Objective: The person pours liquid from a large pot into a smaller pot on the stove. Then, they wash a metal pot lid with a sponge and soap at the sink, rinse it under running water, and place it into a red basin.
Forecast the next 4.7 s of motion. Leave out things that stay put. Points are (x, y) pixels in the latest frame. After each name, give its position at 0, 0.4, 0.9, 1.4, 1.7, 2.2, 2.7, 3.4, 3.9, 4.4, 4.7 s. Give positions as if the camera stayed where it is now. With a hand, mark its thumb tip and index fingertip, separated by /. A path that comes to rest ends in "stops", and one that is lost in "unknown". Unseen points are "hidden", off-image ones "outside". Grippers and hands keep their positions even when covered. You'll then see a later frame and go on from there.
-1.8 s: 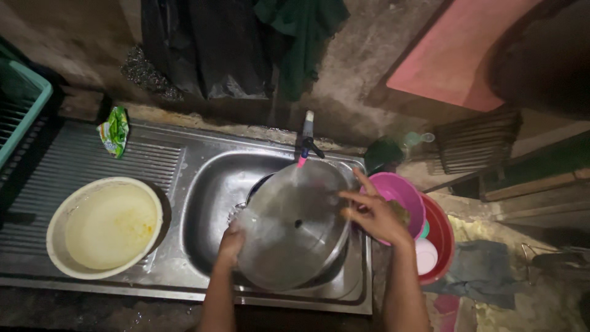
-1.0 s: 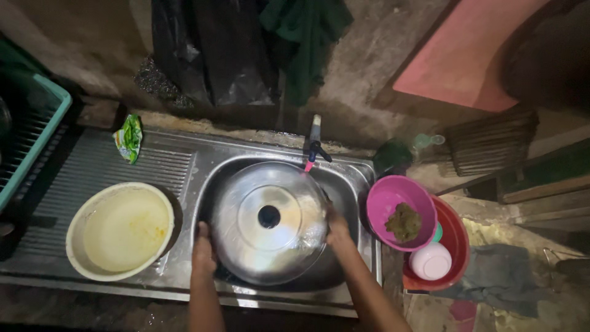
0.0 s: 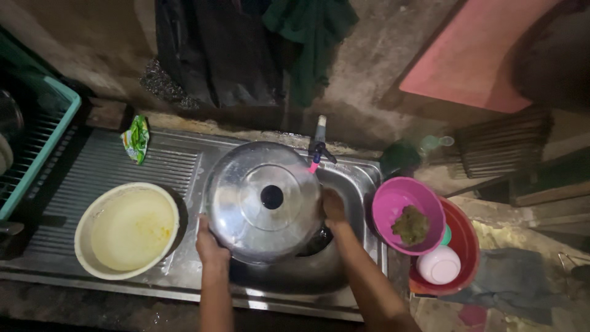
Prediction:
metal pot lid with black knob: (265, 201) (247, 201) (248, 204) (266, 223) (278, 237) (333, 246) (426, 262) (562, 257) (506, 229) (469, 231) (447, 224)
black faucet handle: (325, 153) (325, 153) (325, 127) stops
left hand: (201, 214)/(215, 207) (185, 213)/(200, 207) (183, 221)/(201, 214) (213, 225)/(229, 217) (252, 240)/(265, 229) (357, 249)/(361, 242) (520, 303)/(514, 280) (581, 278)/(577, 267) (519, 249)/(507, 236) (465, 239)/(440, 226) (434, 236)/(414, 229)
right hand: (325, 195)/(328, 182) (336, 158)/(338, 152) (335, 160)/(339, 154) (321, 249)/(315, 230) (325, 251)/(312, 258) (352, 262)/(338, 276) (418, 271)/(399, 273) (559, 311)/(540, 283) (518, 262)/(503, 252) (490, 251)/(490, 239) (480, 243)/(477, 234)

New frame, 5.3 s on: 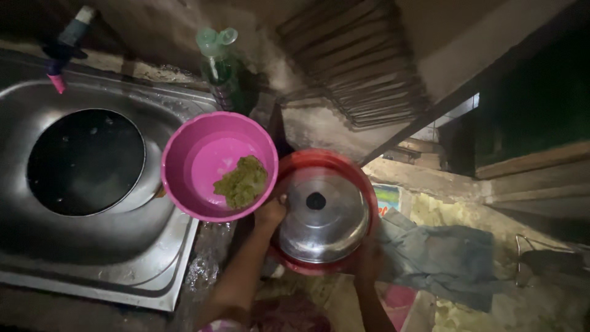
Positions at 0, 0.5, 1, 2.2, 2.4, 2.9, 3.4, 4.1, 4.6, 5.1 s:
metal pot lid with black knob: (320, 214) (324, 218) (329, 224) (174, 257) (102, 274) (12, 249) outside outside outside outside
red plastic basin: (319, 211) (323, 215) (328, 222) (191, 220) (129, 233) (58, 208) (46, 206) (32, 176) (15, 169) (11, 177)
left hand: (286, 197)/(278, 195) (296, 212)/(282, 197) (298, 214)/(278, 201) (58, 329)/(34, 327) outside outside outside outside outside outside
right hand: (364, 236)/(361, 234) (351, 250)/(352, 240) (355, 262)/(356, 251) (204, 268)/(210, 239) (157, 289)/(162, 257) (59, 287)/(70, 250) (83, 313)/(100, 272) (23, 328)/(31, 276) outside/(1, 276) outside/(19, 292)

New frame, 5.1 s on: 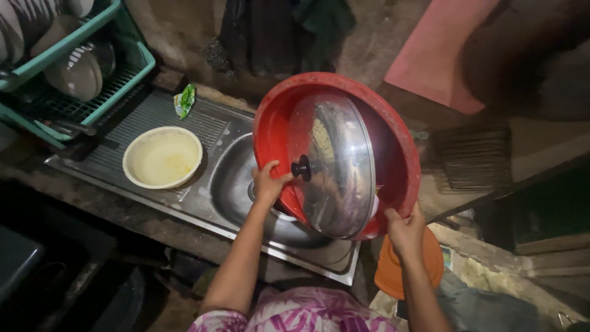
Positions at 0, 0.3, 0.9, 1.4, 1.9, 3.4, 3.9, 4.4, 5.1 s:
metal pot lid with black knob: (330, 166) (329, 170) (324, 173) (316, 179) (305, 182) (292, 187) (290, 190) (289, 189) (285, 189)
red plastic basin: (336, 157) (335, 159) (332, 163) (326, 167) (319, 168) (312, 168) (311, 169) (310, 169) (306, 168)
left hand: (293, 177)/(276, 163) (293, 178)/(276, 165) (287, 182)/(275, 169) (282, 187)/(274, 174) (276, 191)/(273, 175) (280, 189)/(275, 179) (281, 192)/(276, 179) (280, 193)/(277, 181) (277, 191)/(277, 185)
right hand: (388, 209)/(395, 193) (388, 210)/(397, 193) (387, 211)/(394, 198) (383, 213)/(390, 195) (379, 213)/(389, 183) (377, 212)/(386, 174) (375, 213)/(383, 177) (374, 211)/(382, 177) (370, 212)/(377, 176)

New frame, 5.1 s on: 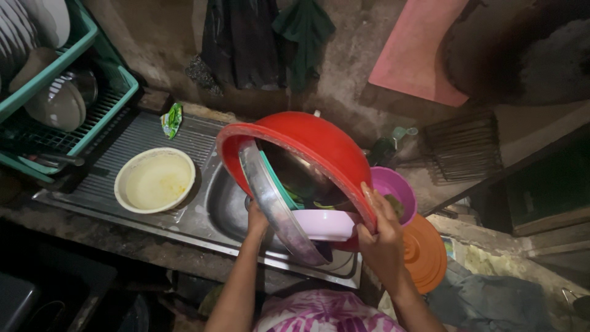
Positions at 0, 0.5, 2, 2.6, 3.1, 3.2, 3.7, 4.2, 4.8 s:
metal pot lid with black knob: (279, 203) (279, 203) (300, 202) (312, 212) (321, 238) (325, 242) (333, 255) (337, 265) (325, 274)
red plastic basin: (299, 180) (298, 179) (306, 194) (305, 210) (315, 237) (318, 241) (327, 254) (331, 261) (322, 269)
left hand: (275, 203)/(273, 197) (272, 202)/(271, 195) (272, 213)/(257, 202) (263, 212)/(244, 198) (271, 234)/(256, 222) (274, 238)/(259, 226) (284, 254)/(268, 242) (296, 264)/(278, 241) (333, 257)/(325, 231)
right hand: (362, 222)/(365, 186) (363, 221)/(364, 184) (355, 223)/(358, 208) (362, 242)/(362, 226) (376, 265)/(376, 250) (378, 268)/(378, 254) (385, 285)/(385, 268) (394, 281)/(403, 270) (335, 258)/(347, 232)

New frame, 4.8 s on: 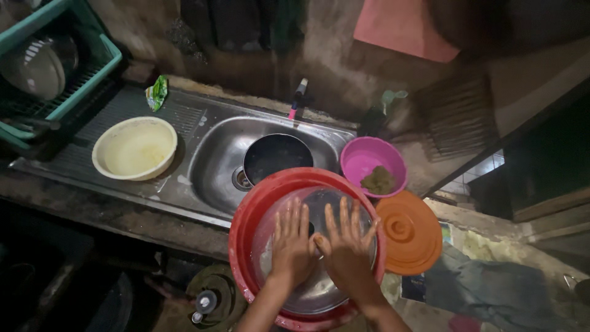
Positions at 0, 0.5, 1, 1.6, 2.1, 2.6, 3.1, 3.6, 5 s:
red plastic basin: (307, 249) (307, 249) (307, 249) (307, 249) (307, 249) (307, 249) (307, 249) (306, 240) (295, 239)
left hand: (314, 235)/(304, 203) (326, 216)/(308, 174) (310, 215)/(291, 177) (304, 209)/(287, 170) (299, 206)/(282, 168) (281, 207)/(262, 165) (256, 224)/(246, 212) (256, 261)/(242, 238) (238, 240)/(233, 230)
right hand: (316, 235)/(330, 203) (333, 217)/(352, 179) (315, 219)/(328, 178) (308, 210)/(323, 171) (302, 209)/(315, 171) (281, 207)/(289, 166) (282, 199)/(275, 190) (290, 246)/(285, 224) (365, 255)/(370, 245)

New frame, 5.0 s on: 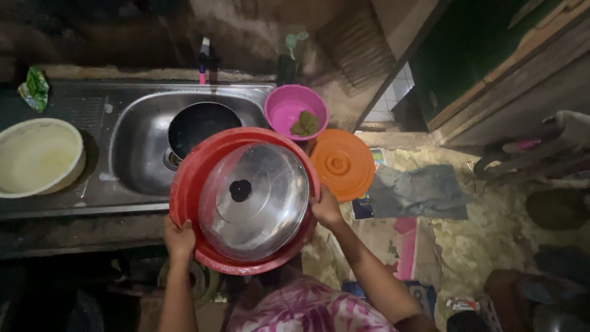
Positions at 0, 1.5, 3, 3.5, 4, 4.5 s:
metal pot lid with black knob: (254, 200) (268, 194) hidden hidden hidden hidden
red plastic basin: (244, 201) (233, 192) stops
left hand: (188, 220)/(180, 212) (394, 233)/(393, 228) (317, 193)/(308, 189) (313, 195)/(307, 190) (306, 200)/(304, 193) (305, 202)/(303, 193)
right hand: (310, 195)/(312, 185) (396, 209)/(394, 207) (371, 180)/(370, 178) (374, 172)/(378, 164) (355, 176)/(361, 167) (354, 180)/(360, 171)

